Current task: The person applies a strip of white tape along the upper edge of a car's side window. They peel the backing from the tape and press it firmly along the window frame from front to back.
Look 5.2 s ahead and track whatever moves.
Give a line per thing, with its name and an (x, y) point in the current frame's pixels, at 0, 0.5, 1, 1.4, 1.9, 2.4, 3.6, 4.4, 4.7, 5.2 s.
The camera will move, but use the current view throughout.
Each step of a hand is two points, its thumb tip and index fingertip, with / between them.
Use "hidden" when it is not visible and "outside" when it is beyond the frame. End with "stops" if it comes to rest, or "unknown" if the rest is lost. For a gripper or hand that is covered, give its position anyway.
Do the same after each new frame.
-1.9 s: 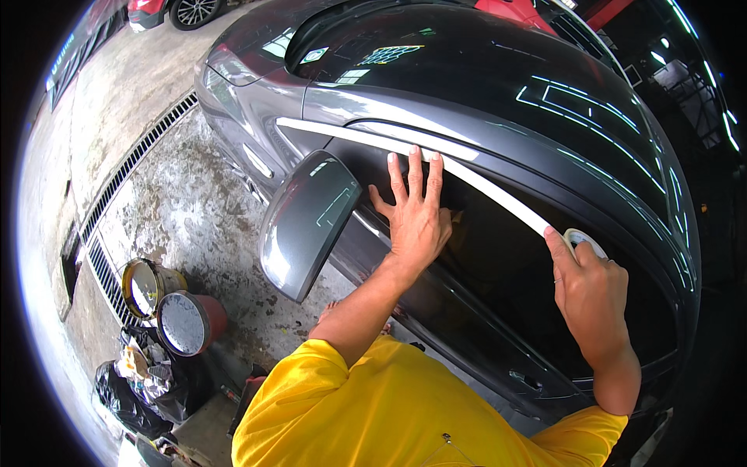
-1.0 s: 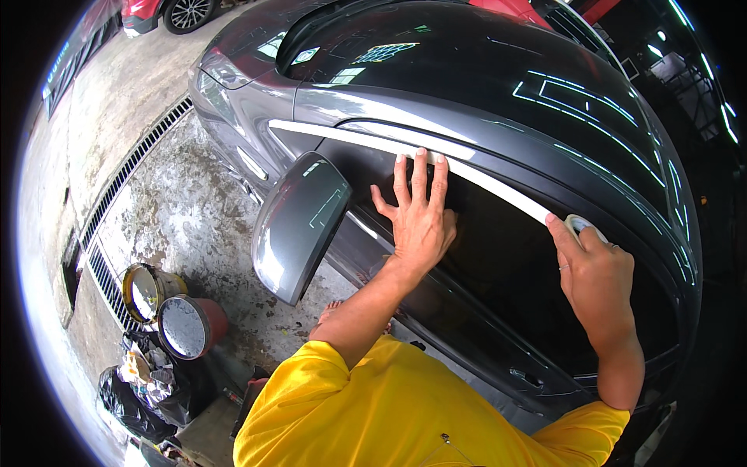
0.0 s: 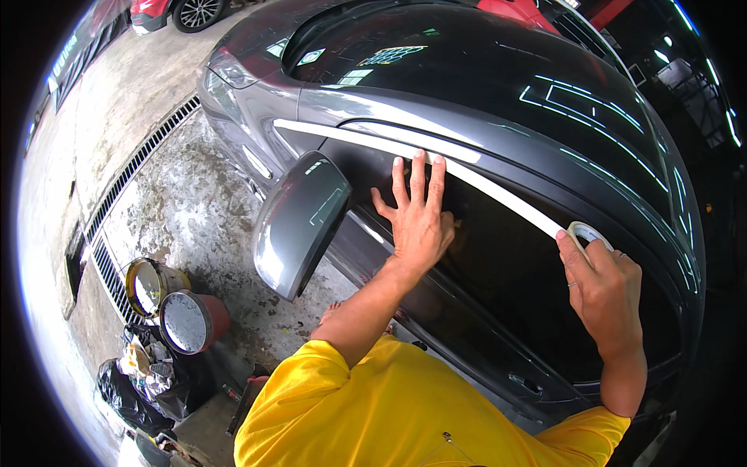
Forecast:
roll of white masking tape: (589, 239) (591, 235) (611, 249) (612, 244) (609, 244) (608, 248) (644, 277) (635, 274) stops
left hand: (440, 216)/(438, 158) (442, 215)/(442, 158) (437, 220)/(444, 159) (444, 224)/(454, 161) (453, 222)/(457, 161) (436, 210)/(441, 158) (465, 231)/(485, 176) (480, 235)/(504, 181) (485, 237)/(508, 184) (474, 225)/(494, 178)
right hand: (571, 259)/(564, 231) (572, 252)/(561, 226) (597, 265)/(590, 240) (604, 258)/(596, 228) (600, 256)/(593, 225) (600, 259)/(591, 229) (632, 291)/(630, 273) (624, 286)/(624, 264) stops

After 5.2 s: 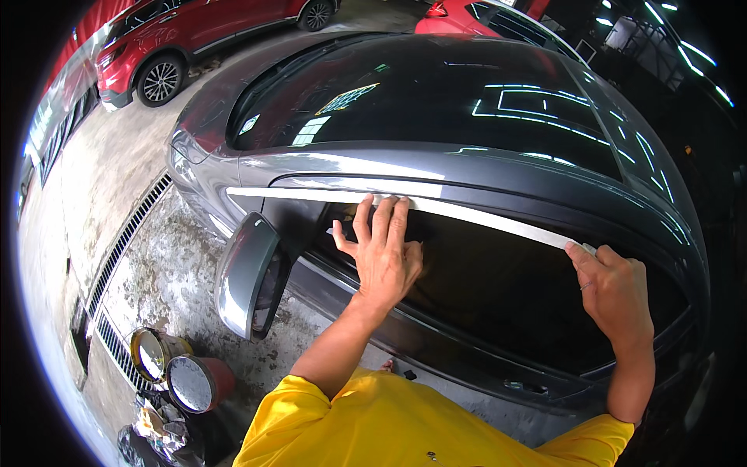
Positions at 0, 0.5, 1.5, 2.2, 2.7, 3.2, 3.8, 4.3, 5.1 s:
left hand: (405, 248)/(408, 199) (379, 245)/(374, 195) (419, 249)/(444, 204) (420, 251)/(446, 203) (431, 254)/(458, 207) (448, 252)/(475, 210) (444, 250)/(471, 208) (468, 256)/(500, 216) (488, 255)/(521, 219)
right hand: (581, 266)/(573, 244) (589, 256)/(574, 233) (590, 264)/(570, 231) (585, 258)/(569, 231) (588, 257)/(573, 229) (586, 253)/(570, 225) stops

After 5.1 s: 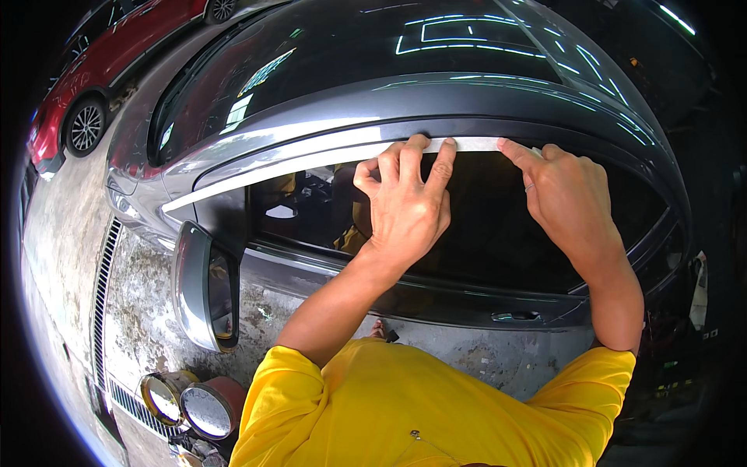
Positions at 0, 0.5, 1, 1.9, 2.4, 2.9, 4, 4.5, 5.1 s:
roll of white masking tape: (538, 153) (535, 153) (538, 154) (593, 177) (616, 190) hidden hidden hidden (627, 184)
left hand: (428, 192)/(453, 143) (438, 200)/(460, 149) (383, 198)/(385, 147) (452, 192)/(478, 139) (444, 196)/(469, 138) (463, 205)/(489, 149) (484, 191)/(508, 146) stops
right hand: (531, 172)/(509, 143) (533, 171)/(506, 142) (532, 169)/(509, 143) (541, 173)/(522, 149) (611, 203)/(600, 190) (621, 189)/(606, 164) (610, 187)/(598, 161) (614, 177)/(601, 153) (621, 195)/(608, 166)

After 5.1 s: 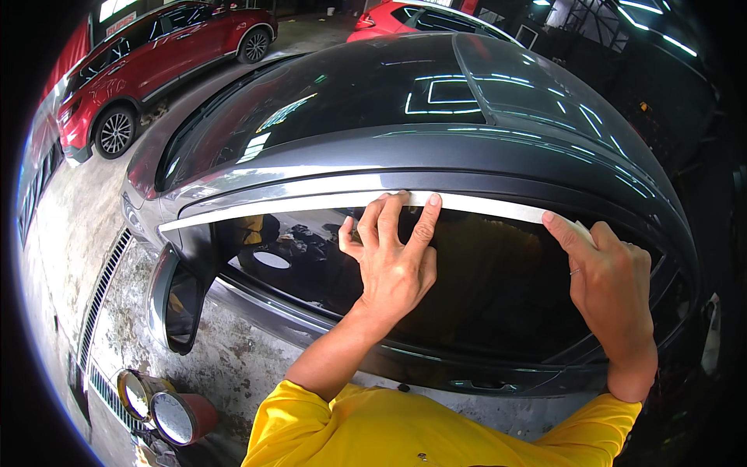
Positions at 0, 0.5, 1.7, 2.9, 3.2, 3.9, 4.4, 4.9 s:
roll of white masking tape: (584, 232) hidden hidden hidden hidden hidden (629, 233) (631, 247)
left hand: (411, 253)/(440, 201) (417, 253)/(438, 198) (424, 250)/(453, 201) (463, 246)/(492, 201) stops
right hand: (579, 248)/(553, 213) (572, 235)/(548, 205) (567, 236)/(545, 203) (564, 234)/(542, 205) (574, 241)/(555, 220) (621, 244)/(602, 227) (628, 238)/(609, 220) (627, 252)/(612, 235)

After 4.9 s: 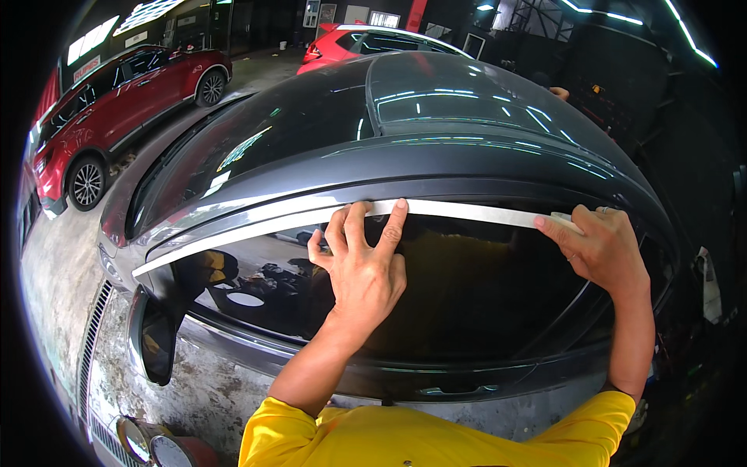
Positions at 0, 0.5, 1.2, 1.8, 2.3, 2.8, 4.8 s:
roll of white masking tape: (565, 222) (556, 207) (558, 210) (558, 215) (557, 213) (569, 217) (556, 214)
left hand: (382, 260)/(401, 207) (383, 261)/(397, 206) (390, 251)/(403, 204) (395, 249)/(409, 203) (410, 249)/(431, 200) (410, 255)/(435, 204) (433, 255)/(453, 204)
right hand: (563, 229)/(537, 214) (551, 218)/(533, 200) (558, 221)/(535, 201) (558, 224)/(536, 203) (551, 223)/(531, 200) (565, 225)/(541, 201) (560, 224)/(531, 202)

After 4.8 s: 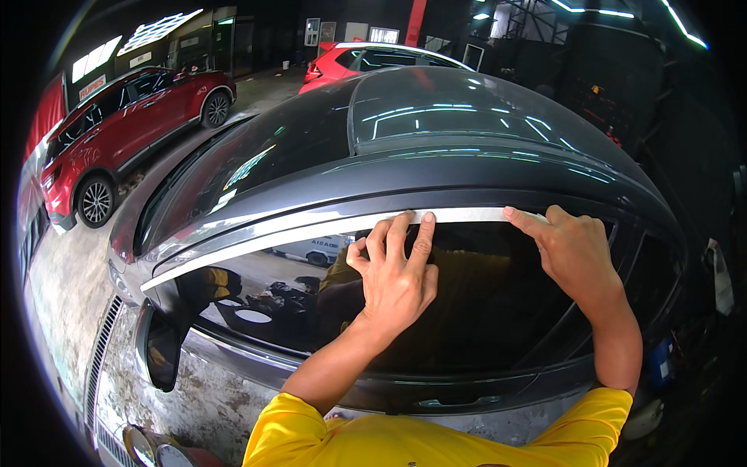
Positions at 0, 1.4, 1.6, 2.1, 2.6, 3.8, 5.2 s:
roll of white masking tape: (539, 219) (538, 215) (537, 215) (552, 215) (604, 224) hidden hidden
left hand: (418, 266)/(432, 215) (422, 263)/(431, 210) (427, 261)/(435, 211) (456, 265)/(462, 209) (450, 261)/(449, 207) (452, 259)/(453, 204) (471, 257)/(481, 204)
right hand: (545, 230)/(512, 209) (542, 222)/(510, 205) (541, 223)/(510, 206) (546, 226)/(523, 215) (596, 229)/(582, 220) (591, 234)/(575, 217) (582, 235)/(567, 219)

